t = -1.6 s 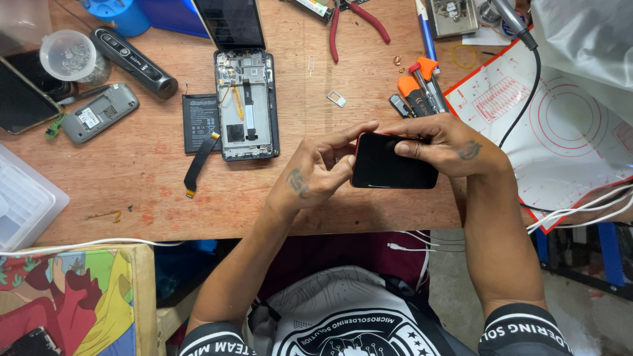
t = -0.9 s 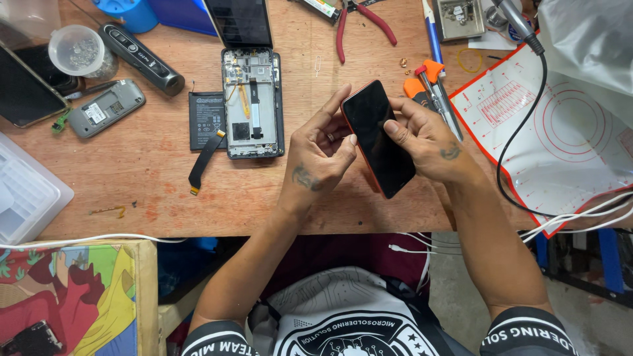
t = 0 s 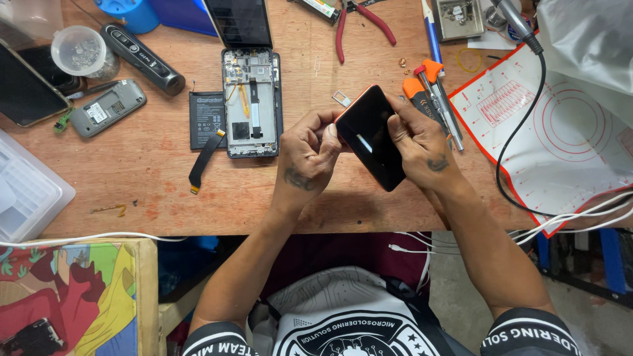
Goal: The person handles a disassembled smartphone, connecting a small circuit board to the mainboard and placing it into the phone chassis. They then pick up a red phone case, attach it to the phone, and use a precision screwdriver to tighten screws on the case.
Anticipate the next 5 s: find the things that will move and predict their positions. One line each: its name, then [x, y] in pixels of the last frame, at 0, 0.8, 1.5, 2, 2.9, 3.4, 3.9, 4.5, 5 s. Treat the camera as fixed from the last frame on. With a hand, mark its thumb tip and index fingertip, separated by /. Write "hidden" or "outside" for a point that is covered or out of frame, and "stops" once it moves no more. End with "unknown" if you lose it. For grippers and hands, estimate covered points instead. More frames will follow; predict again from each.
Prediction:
red smartphone with black screen: [374, 138] [383, 151] [385, 115] [382, 121] [375, 141] [365, 145] [367, 170] stops
left hand: [335, 125]/[348, 115] [343, 150]/[354, 123] [339, 157]/[341, 89] [339, 154]/[345, 102] [397, 175]/[354, 98] [391, 178]/[358, 95] [382, 199]/[377, 119] [383, 206]/[381, 126] [372, 188]/[369, 117]
right hand: [387, 117]/[376, 97] [376, 135]/[372, 116] [400, 95]/[412, 57] [390, 102]/[413, 52] [375, 113]/[347, 97] [362, 174]/[345, 133] [374, 158]/[359, 147] [376, 164]/[362, 151] [379, 177]/[354, 134]

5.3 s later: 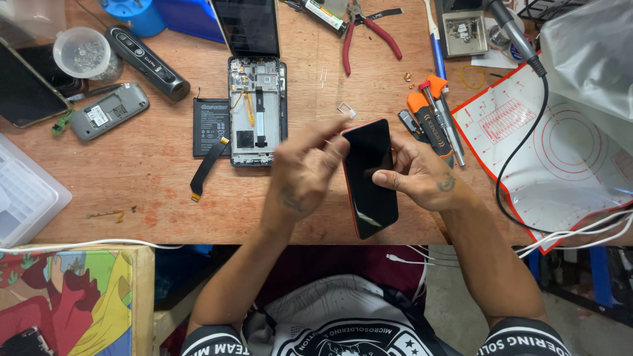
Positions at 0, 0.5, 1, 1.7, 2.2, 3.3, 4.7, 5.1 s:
red smartphone with black screen: [370, 178] [369, 175] [373, 167] [369, 167] [354, 167] [334, 194] stops
precision screwdriver with purple cap: hidden hidden hidden [378, 118] [344, 123] [416, 142] [417, 149] [416, 152]
right hand: [375, 180]/[362, 140] [369, 176]/[361, 141] [373, 168]/[365, 149] [368, 164]/[356, 148] [362, 200]/[352, 169] [406, 156]/[449, 107] [404, 164]/[454, 112] [397, 165]/[455, 113]

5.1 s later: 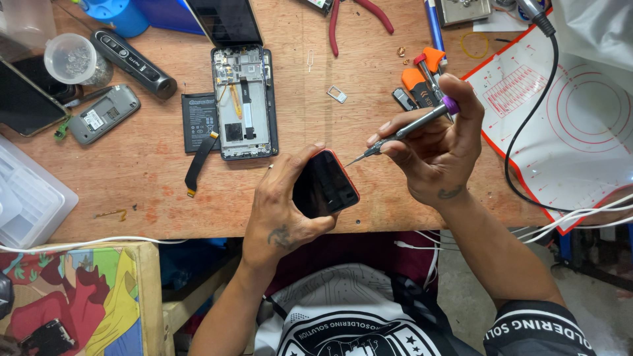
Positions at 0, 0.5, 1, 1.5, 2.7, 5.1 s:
precision screwdriver with purple cap: [405, 133] [422, 133] [412, 146] [415, 149] [437, 102] hidden
left hand: [332, 214]/[320, 144] [338, 224]/[325, 158] [336, 227]/[328, 161] [338, 227]/[328, 161] [335, 220]/[316, 164] outside
right hand: [386, 148]/[443, 87] [410, 153]/[471, 72] [403, 167]/[462, 85] [402, 170]/[471, 84] [418, 119]/[491, 51] [361, 143]/[361, 120]

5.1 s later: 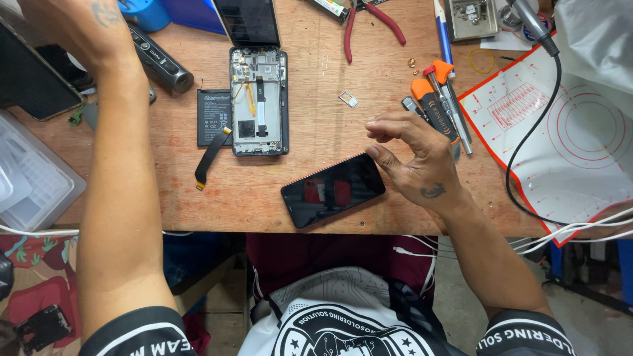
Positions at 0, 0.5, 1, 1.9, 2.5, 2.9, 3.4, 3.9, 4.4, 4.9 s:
red smartphone with black screen: [333, 190] [333, 190] [333, 190] [348, 186] [335, 174] stops
silver precision screwdriver with yellow cap: hidden hidden [225, 49] [417, 126] [422, 137] [421, 135] [420, 135] [413, 134] [409, 131] [410, 129]
right hand: [367, 148]/[369, 125] [368, 146]/[370, 123] [379, 146]/[379, 120] [416, 114]/[439, 73] [428, 133]/[452, 103] [427, 132]/[454, 100] [420, 131]/[446, 99] [408, 135]/[432, 99] [393, 132]/[425, 81] [397, 146]/[430, 80]

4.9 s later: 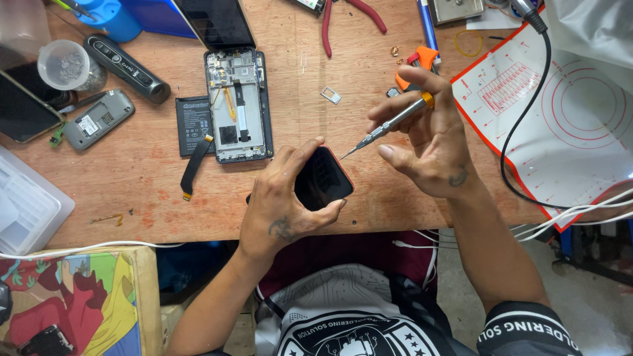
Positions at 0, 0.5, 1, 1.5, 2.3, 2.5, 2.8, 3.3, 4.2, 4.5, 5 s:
silver precision screwdriver with yellow cap: [389, 126] [387, 125] [388, 124] [388, 123] [388, 121] [389, 121] [395, 118] [401, 113] [412, 109] stops
left hand: [337, 204]/[318, 138] [340, 204]/[319, 138] [341, 201]/[320, 137] [342, 200]/[322, 138] [343, 198]/[320, 138] [344, 197]/[321, 138] [344, 198]/[319, 139] [347, 193]/[322, 134] [332, 96]/[335, 95] [321, 102]/[326, 81] [348, 199]/[317, 144]
right hand: [377, 144]/[404, 75] [379, 139]/[404, 73] [377, 131]/[406, 70] [375, 132]/[406, 67] [373, 129]/[408, 67] [371, 131]/[411, 63] [376, 125]/[421, 57] [380, 116]/[433, 55] [390, 112]/[448, 54] stops

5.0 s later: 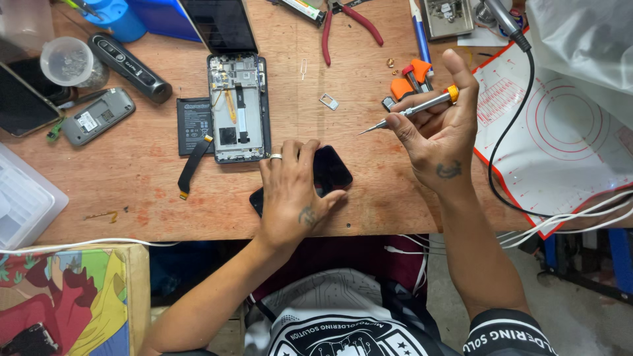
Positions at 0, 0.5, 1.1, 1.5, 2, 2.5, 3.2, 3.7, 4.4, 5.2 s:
silver precision screwdriver with yellow cap: [410, 112] [402, 133] [402, 136] [402, 134] [398, 133] [393, 130] [391, 129] [391, 129] [391, 128] [382, 145]
right hand: [386, 115]/[445, 63] [382, 142]/[447, 69] [381, 147]/[446, 75] [380, 146]/[445, 73] [380, 149]/[423, 71] [379, 146]/[414, 82] [376, 142]/[410, 77] [376, 139]/[412, 73] [378, 145]/[424, 66] [358, 158]/[352, 147]

